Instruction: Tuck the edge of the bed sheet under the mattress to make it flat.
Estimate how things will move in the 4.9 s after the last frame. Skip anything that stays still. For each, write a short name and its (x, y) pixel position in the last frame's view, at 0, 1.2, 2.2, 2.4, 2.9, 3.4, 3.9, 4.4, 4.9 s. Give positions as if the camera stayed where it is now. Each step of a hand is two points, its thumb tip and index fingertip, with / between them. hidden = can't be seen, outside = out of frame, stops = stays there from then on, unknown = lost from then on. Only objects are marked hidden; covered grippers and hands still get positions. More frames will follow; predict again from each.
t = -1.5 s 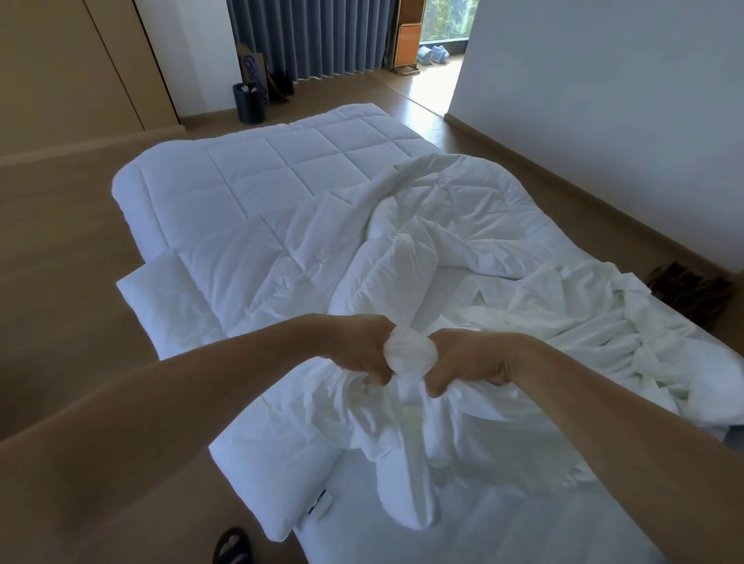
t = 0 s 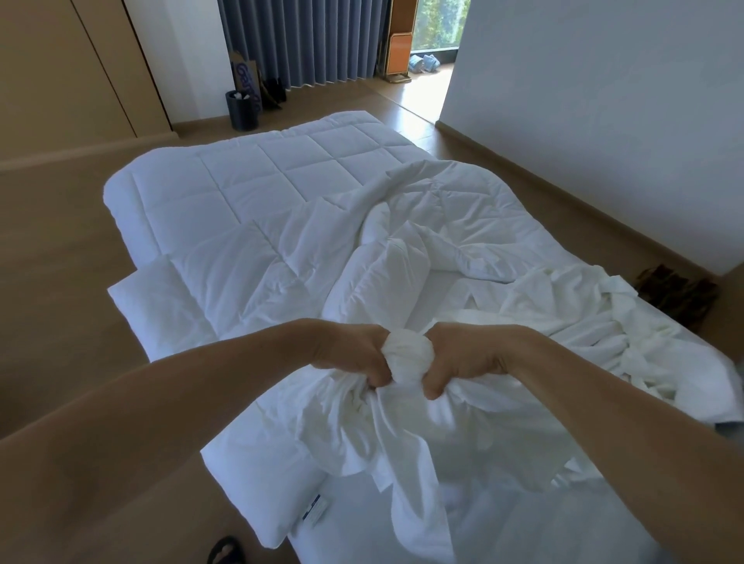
white cotton sheet (duvet cover): (511, 390) (489, 391) (392, 520) (383, 507) (362, 516) (386, 442) (468, 429) (493, 425) (501, 425)
left hand: (375, 389)/(392, 384) (429, 363)/(458, 375) outside outside/(323, 530) (286, 555)/(337, 522) (270, 473)/(302, 460) (347, 399)/(372, 373) (374, 422)/(399, 399) (385, 379)/(399, 347)
right hand: (427, 399)/(416, 383) (484, 351)/(498, 356) outside outside outside/(366, 410) (310, 476)/(333, 445) (389, 442)/(361, 404) (402, 390)/(401, 353) (437, 423)/(406, 391)

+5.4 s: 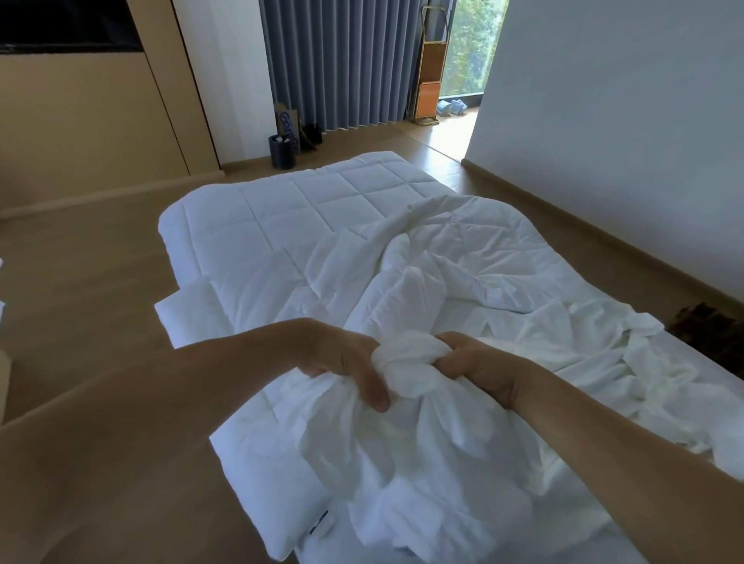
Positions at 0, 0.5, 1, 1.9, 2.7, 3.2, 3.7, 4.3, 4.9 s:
white cotton sheet (duvet cover): (488, 413) (484, 407) (477, 401) (466, 401) (468, 401) (455, 394) (457, 390) (456, 394) (461, 397)
left hand: (373, 419)/(396, 410) (377, 385)/(393, 386) (383, 388)/(385, 384) (360, 394)/(388, 384) (366, 366)/(380, 349) (363, 389)/(388, 359) (359, 351)/(366, 335) (362, 364)/(370, 343) (365, 356)/(380, 332)
right hand: (429, 385)/(397, 375) (431, 384)/(399, 370) (401, 395)/(401, 383) (389, 376)/(379, 355) (395, 388)/(377, 378) (380, 372)/(369, 354) (385, 380)/(366, 364) (386, 384)/(369, 375) (396, 394)/(372, 366)

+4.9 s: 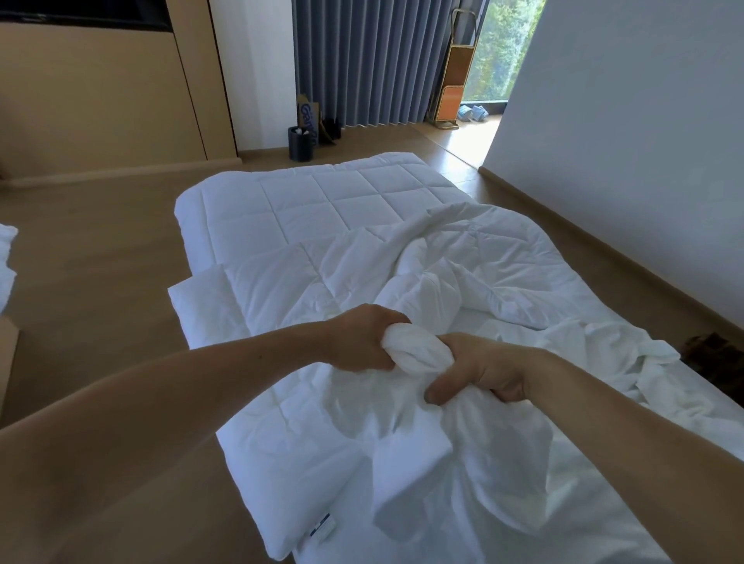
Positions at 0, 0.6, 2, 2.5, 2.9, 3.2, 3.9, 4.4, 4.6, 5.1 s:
white cotton sheet (duvet cover): (494, 419) (495, 415) (434, 364) (423, 423) (434, 492) (440, 535) (407, 447) (416, 407) (417, 410) (420, 401)
left hand: (394, 366)/(409, 342) (390, 398)/(408, 384) (327, 378)/(359, 363) (326, 445)/(353, 411) outside/(349, 500) outside (358, 465)/(384, 454) (396, 406)/(412, 406) (395, 408)/(410, 408) (286, 427)/(299, 424)
right hand: (428, 410)/(401, 377) (430, 413)/(409, 379) (381, 372)/(419, 364) (358, 448)/(364, 440) (357, 488)/(348, 494) (338, 535)/(355, 549) (365, 502)/(363, 473) (376, 462)/(394, 449) (375, 459)/(394, 449) (405, 439)/(434, 446)

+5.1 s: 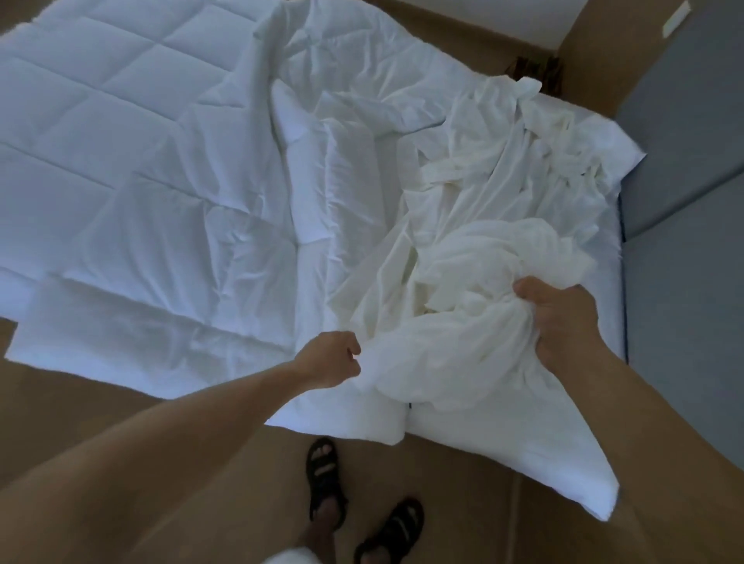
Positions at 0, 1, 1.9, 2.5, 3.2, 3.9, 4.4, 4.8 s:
white cotton sheet (duvet cover): (488, 244) (306, 243) (408, 199) (481, 219) (441, 228) (468, 251) (531, 215) (527, 191)
white quilted duvet: (203, 174) (171, 201) (157, 143) (203, 155) (179, 179) (227, 223) (191, 157) (123, 101)
left hand: (355, 363)/(358, 352) (61, 328)/(28, 347) (228, 209)/(237, 193) (220, 235)/(191, 219) (306, 368)/(321, 328) (329, 405)/(349, 373) (320, 229)/(314, 241) outside
right hand: (510, 284)/(522, 271) (288, 254)/(298, 248) (361, 236)/(383, 221) (443, 260)/(459, 250) (455, 247)/(478, 231) (481, 274)/(495, 260) (561, 230)/(585, 213) (537, 187)/(558, 169)

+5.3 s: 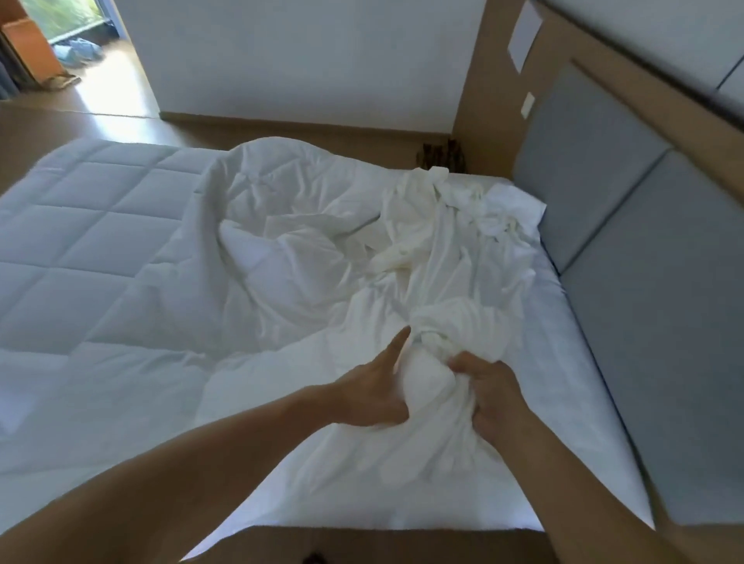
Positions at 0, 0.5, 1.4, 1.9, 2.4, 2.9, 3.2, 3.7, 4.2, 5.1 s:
white cotton sheet (duvet cover): (436, 314) (458, 317) (483, 322) (456, 320) (448, 320) (448, 324) (438, 325) (431, 327) (415, 333) (385, 316)
white quilted duvet: (186, 291) (196, 285) (214, 296) (196, 298) (196, 303) (200, 298) (192, 302) (185, 306) (174, 302) (143, 305)
left hand: (402, 410)/(413, 337) (408, 348)/(390, 353) (447, 364)/(438, 378) (429, 339)/(442, 366) (441, 371)/(431, 365) (424, 376)/(433, 378) (414, 376)/(424, 380) (406, 373)/(410, 370) (299, 383)/(294, 385) (324, 372)/(337, 373)
right hand: (444, 366)/(442, 355) (470, 364)/(467, 353) (506, 349)/(474, 348) (464, 345)/(450, 358) (466, 369)/(441, 361) (437, 379)/(438, 381) (440, 382)/(438, 382) (445, 383)/(446, 374) (483, 348)/(474, 340) (351, 332)/(353, 324)

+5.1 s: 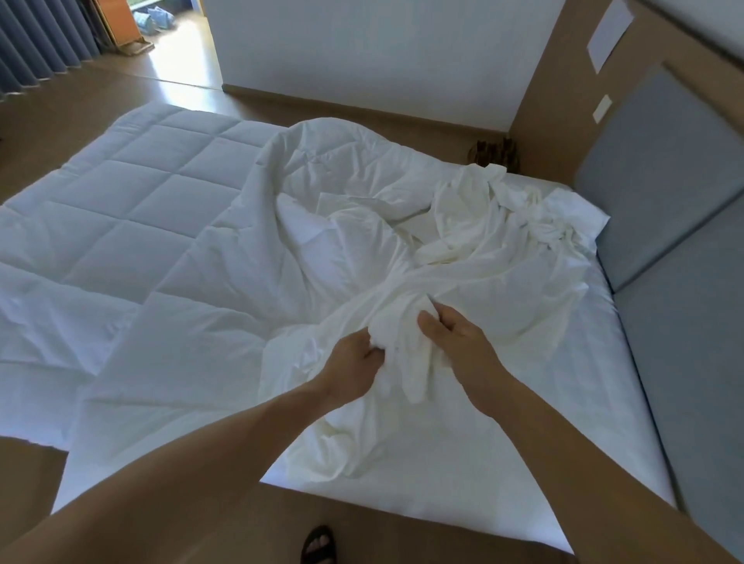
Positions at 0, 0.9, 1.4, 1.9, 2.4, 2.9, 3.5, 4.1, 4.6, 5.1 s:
white cotton sheet (duvet cover): (448, 302) (426, 309) (453, 286) (422, 282) (395, 272) (396, 269) (417, 265) (420, 260) (422, 260) (423, 252)
white quilted duvet: (215, 262) (196, 257) (232, 253) (207, 242) (172, 236) (170, 226) (181, 220) (183, 227) (187, 222) (191, 221)
left hand: (377, 349)/(390, 352) (351, 334)/(371, 332) (353, 318)/(365, 309) (334, 264)/(317, 267) (270, 279)/(278, 281) (347, 271)/(345, 252) (367, 276)/(375, 251) (304, 221)/(325, 238) (322, 217)/(342, 243) (317, 218)/(333, 239)
right hand: (417, 312)/(414, 306) (413, 244)/(394, 244) (388, 301)/(377, 275) (364, 253)/(362, 242) (338, 254)/(346, 220) (327, 254)/(335, 212) (335, 237)/(355, 215) (374, 278)/(384, 283) (360, 259)/(378, 251) (362, 269)/(386, 280)

